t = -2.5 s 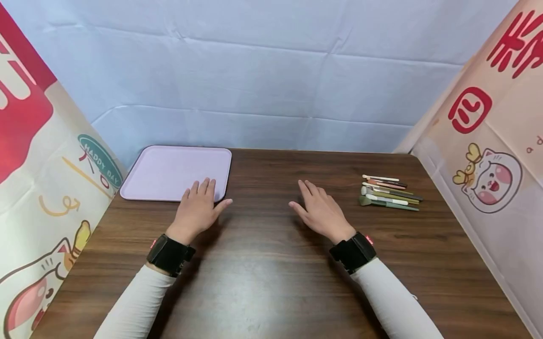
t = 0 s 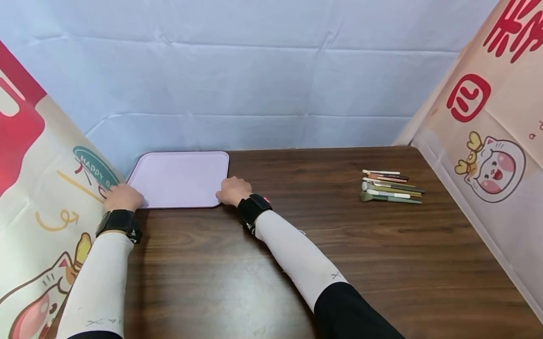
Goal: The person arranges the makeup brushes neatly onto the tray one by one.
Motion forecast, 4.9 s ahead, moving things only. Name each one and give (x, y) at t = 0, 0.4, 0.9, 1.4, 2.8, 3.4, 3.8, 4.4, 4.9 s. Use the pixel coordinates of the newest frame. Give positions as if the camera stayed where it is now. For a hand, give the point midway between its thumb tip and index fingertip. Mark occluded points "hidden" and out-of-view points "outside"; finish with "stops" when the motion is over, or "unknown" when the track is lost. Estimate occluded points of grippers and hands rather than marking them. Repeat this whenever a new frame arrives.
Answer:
lavender plastic tray: (178, 179) (177, 178) (178, 179) (180, 180) (206, 191) (219, 194) (230, 196) (244, 199) (258, 203)
left hand: (135, 194) (130, 193) (130, 193) (131, 193) (158, 205) (171, 209) (183, 214) (196, 227) (208, 225)
right hand: (230, 196) (229, 198) (229, 198) (233, 200) (261, 211) (277, 216) (290, 218) (308, 223) (324, 228)

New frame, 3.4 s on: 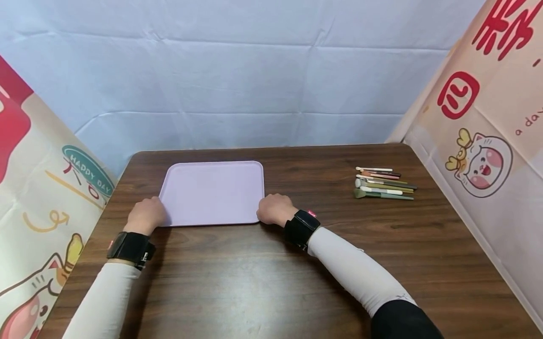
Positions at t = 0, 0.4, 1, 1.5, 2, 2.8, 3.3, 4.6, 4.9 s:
lavender plastic tray: (213, 193) (224, 194) (238, 198) (252, 202) (263, 204) (277, 208) stops
left hand: (164, 208) (176, 213) (190, 226) (202, 224) (214, 226) (227, 229) stops
right hand: (272, 215) (284, 216) (302, 221) (318, 225) (330, 230) (345, 234) stops

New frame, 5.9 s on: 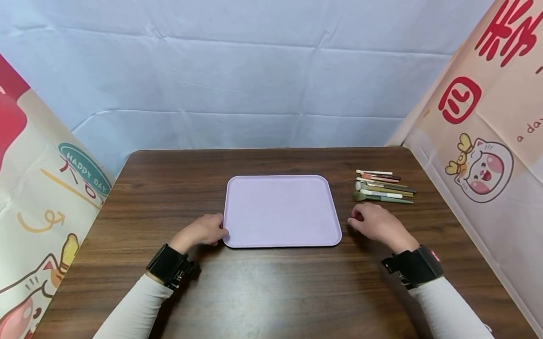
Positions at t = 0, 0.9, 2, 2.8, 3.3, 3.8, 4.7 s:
green makeup brush: (384, 199) (384, 199) (384, 199) (382, 199) (382, 201) (381, 202) (369, 202)
right hand: (357, 220) (377, 211) (389, 204) (394, 199) (390, 201) (389, 202) (374, 201)

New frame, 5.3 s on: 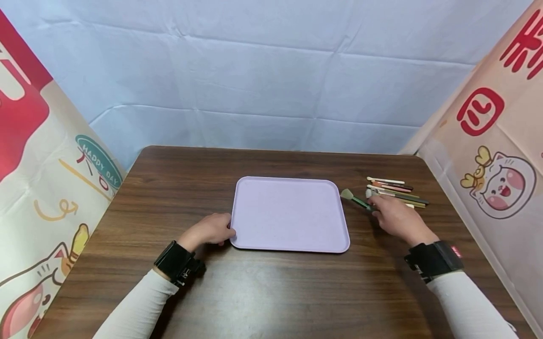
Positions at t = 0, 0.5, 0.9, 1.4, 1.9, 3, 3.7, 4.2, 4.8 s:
green makeup brush: (369, 209) (359, 207) (349, 205) (340, 205) (329, 205) (296, 207) (280, 205) (267, 206) (256, 206)
right hand: (375, 209) (366, 208) (357, 208) (348, 209) (337, 209) (306, 211) (289, 208) (277, 210) (264, 209)

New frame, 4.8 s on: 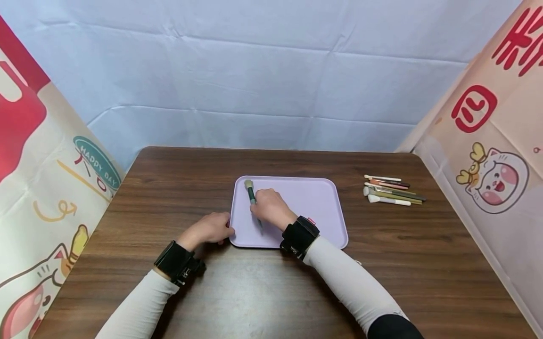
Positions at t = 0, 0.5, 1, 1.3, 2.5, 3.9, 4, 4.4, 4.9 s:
green makeup brush: (255, 205) (249, 206) (245, 207) stops
right hand: (263, 208) (258, 207) (253, 210) (251, 210) (249, 211) (265, 203) (267, 203) (274, 201) (284, 202)

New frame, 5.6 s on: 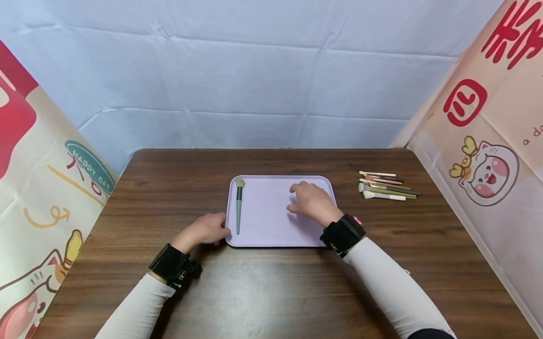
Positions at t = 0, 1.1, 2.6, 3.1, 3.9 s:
right hand: (297, 200) (338, 196) (377, 199) (385, 199) (393, 198)

